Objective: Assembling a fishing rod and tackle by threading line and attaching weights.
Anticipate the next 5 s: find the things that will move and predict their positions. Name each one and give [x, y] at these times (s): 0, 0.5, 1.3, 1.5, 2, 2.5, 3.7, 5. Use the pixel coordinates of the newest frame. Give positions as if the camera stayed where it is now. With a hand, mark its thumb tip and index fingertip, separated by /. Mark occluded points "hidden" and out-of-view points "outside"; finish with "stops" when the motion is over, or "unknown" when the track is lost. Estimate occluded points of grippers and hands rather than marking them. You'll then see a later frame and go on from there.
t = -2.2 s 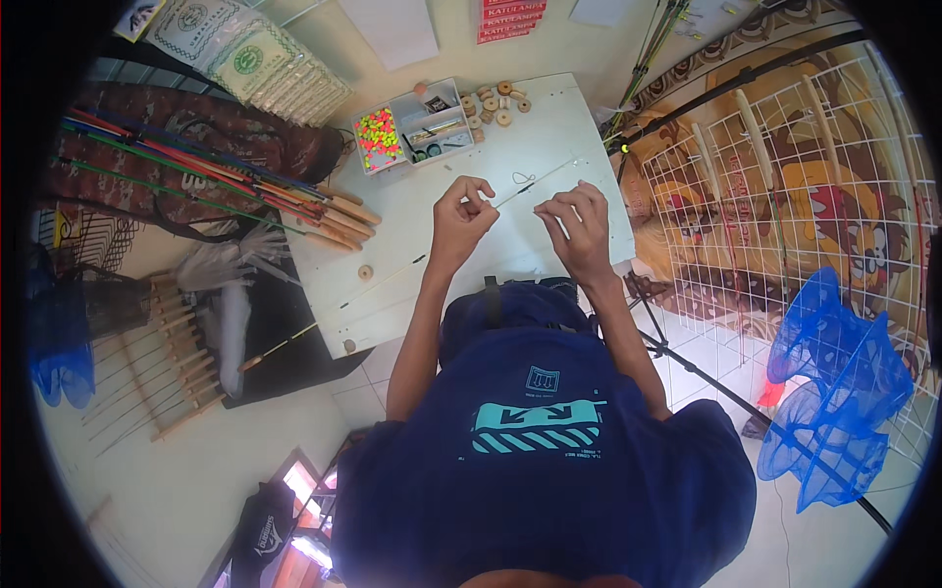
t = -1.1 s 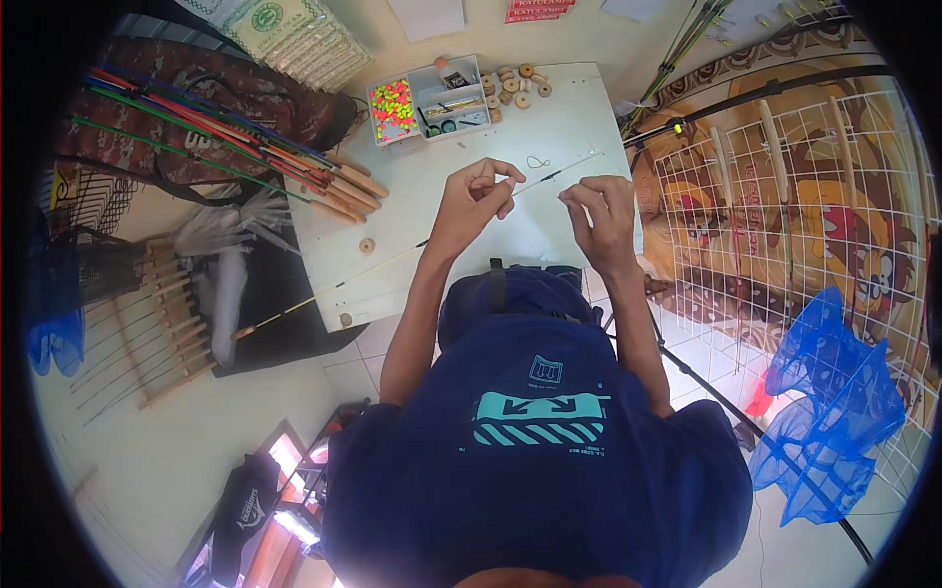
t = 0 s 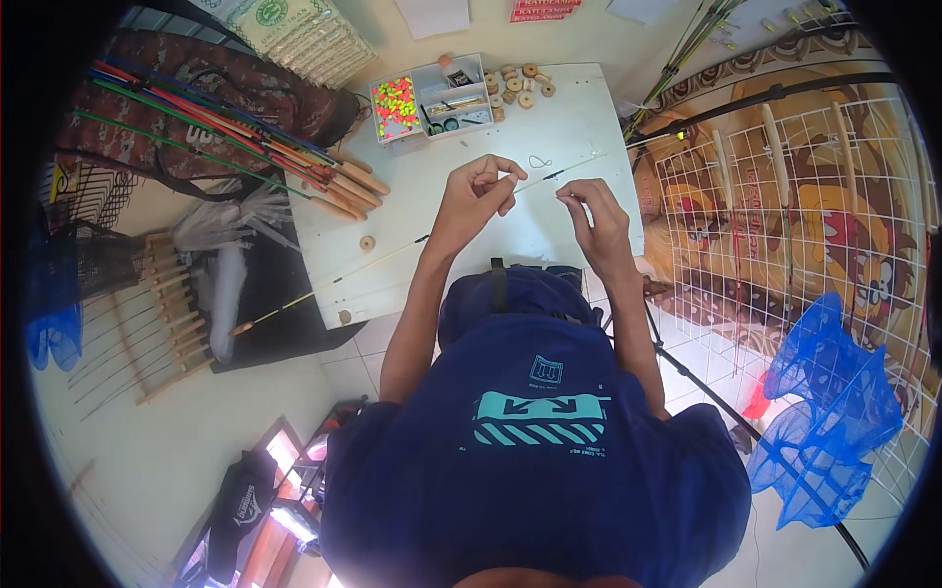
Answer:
left hand: [513, 180]/[481, 191] [512, 179]/[480, 191] [513, 180]/[480, 190] [513, 181]/[480, 191] [514, 181]/[480, 191] [516, 182]/[489, 186] [549, 186]/[542, 159] [545, 174]/[541, 167]
right hand: [564, 200]/[567, 192] [565, 200]/[567, 192] [563, 202]/[565, 193] [564, 202]/[565, 193] [565, 200]/[568, 193] [569, 195]/[571, 189] [569, 188]/[573, 175] [567, 182]/[568, 172]

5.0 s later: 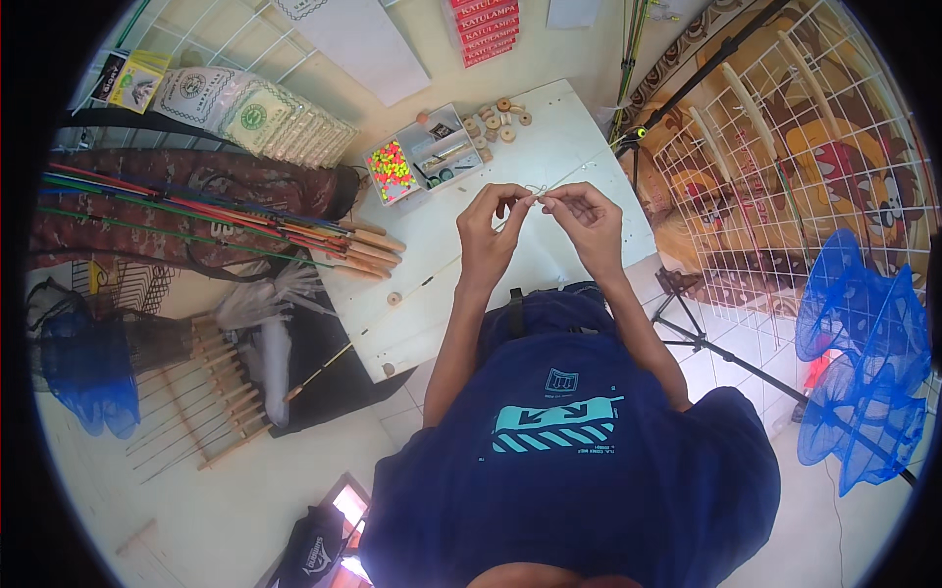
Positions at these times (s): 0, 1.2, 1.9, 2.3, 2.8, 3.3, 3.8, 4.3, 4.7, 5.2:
left hand: [528, 202]/[523, 196] [528, 211]/[524, 192] [526, 209]/[522, 189] [523, 208]/[519, 189] [527, 220]/[533, 194] stops
right hand: [550, 204]/[549, 194] [547, 219]/[546, 207] [547, 224]/[547, 213] [556, 228]/[557, 218] [544, 232]/[543, 223] stops

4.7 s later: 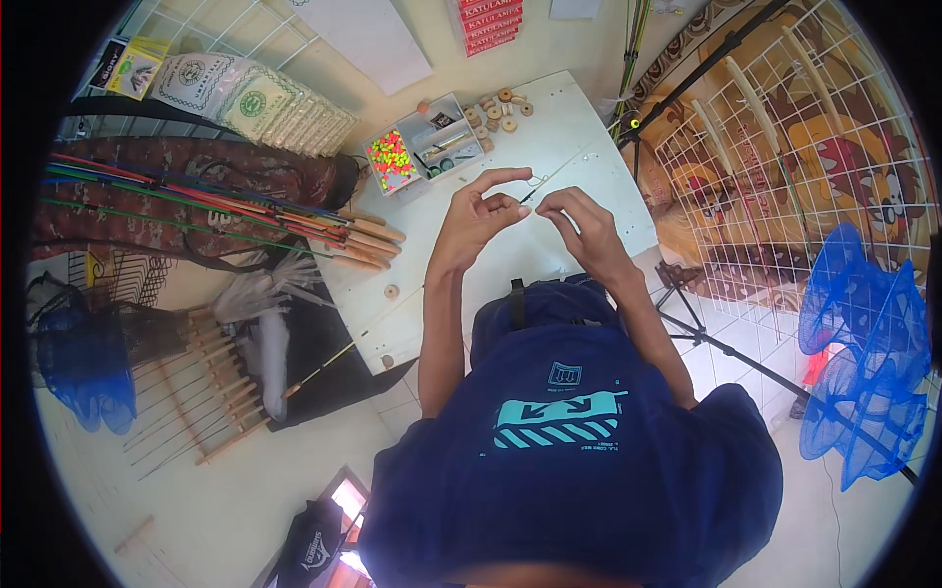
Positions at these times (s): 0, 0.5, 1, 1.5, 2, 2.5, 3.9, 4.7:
right hand: [549, 216]/[546, 206] [546, 218]/[543, 207] [553, 212]/[551, 203] [552, 211]/[551, 201] [549, 212]/[548, 201] [549, 211]/[548, 200] [545, 197]/[542, 187] [549, 199]/[546, 188]

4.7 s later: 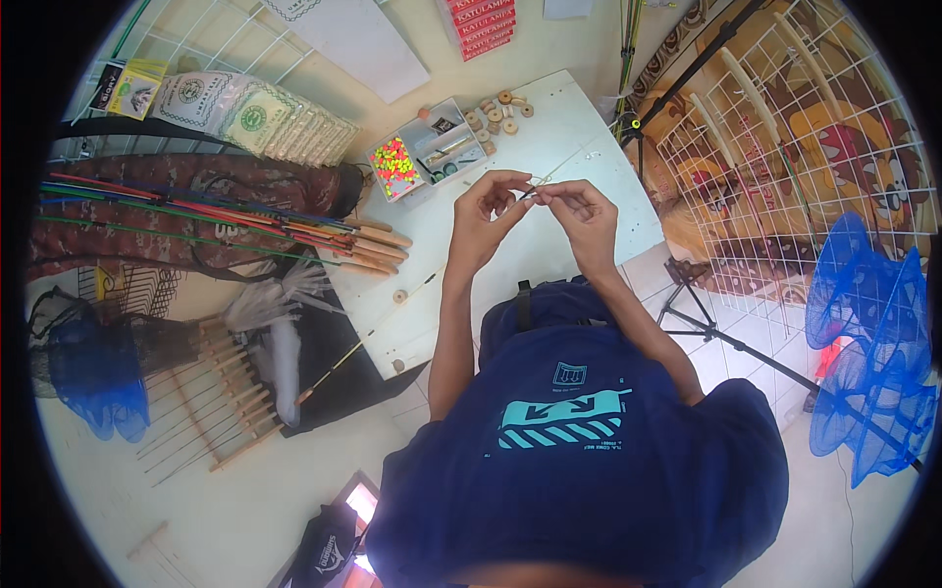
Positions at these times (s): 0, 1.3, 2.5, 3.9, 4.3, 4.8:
left hand: [530, 205]/[526, 177] [529, 199]/[525, 190] [522, 194]/[519, 187] [534, 200]/[541, 188] [536, 200]/[558, 191] [535, 194]/[545, 182]
right hand: [550, 200]/[546, 189] [548, 196]/[549, 185] [543, 190]/[545, 182] [542, 197]/[546, 188] [544, 199]/[567, 194] [540, 198]/[546, 188]

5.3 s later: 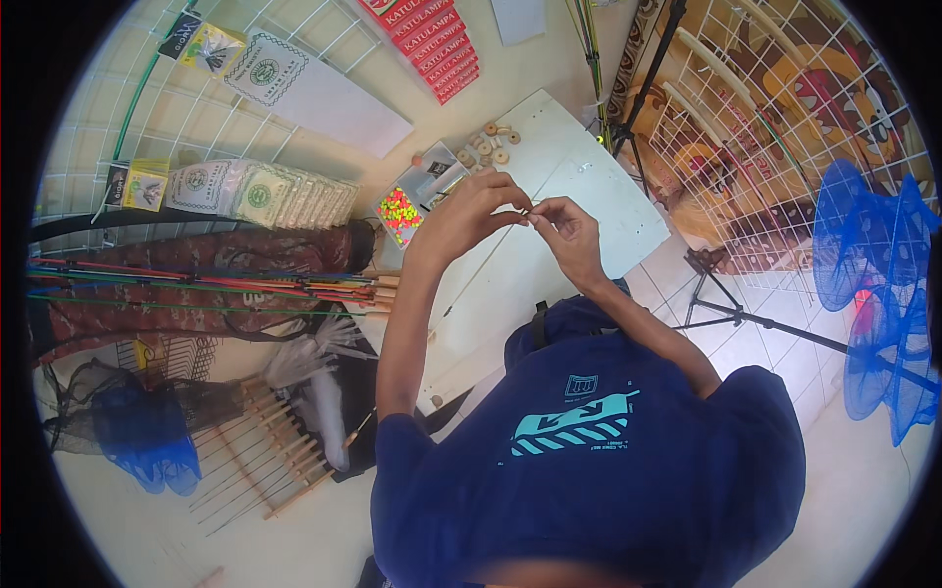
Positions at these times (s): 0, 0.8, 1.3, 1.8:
thin yellow fishing rod with black bands and wooden handle: [447, 310] [463, 312] [477, 299] [465, 296]
left hand: [524, 224]/[524, 209] [533, 224]/[533, 217] [548, 219]/[544, 213] [534, 206]/[534, 200]
right hand: [534, 219]/[533, 211] [543, 217]/[542, 215] [554, 215]/[551, 215] [543, 207]/[541, 198]

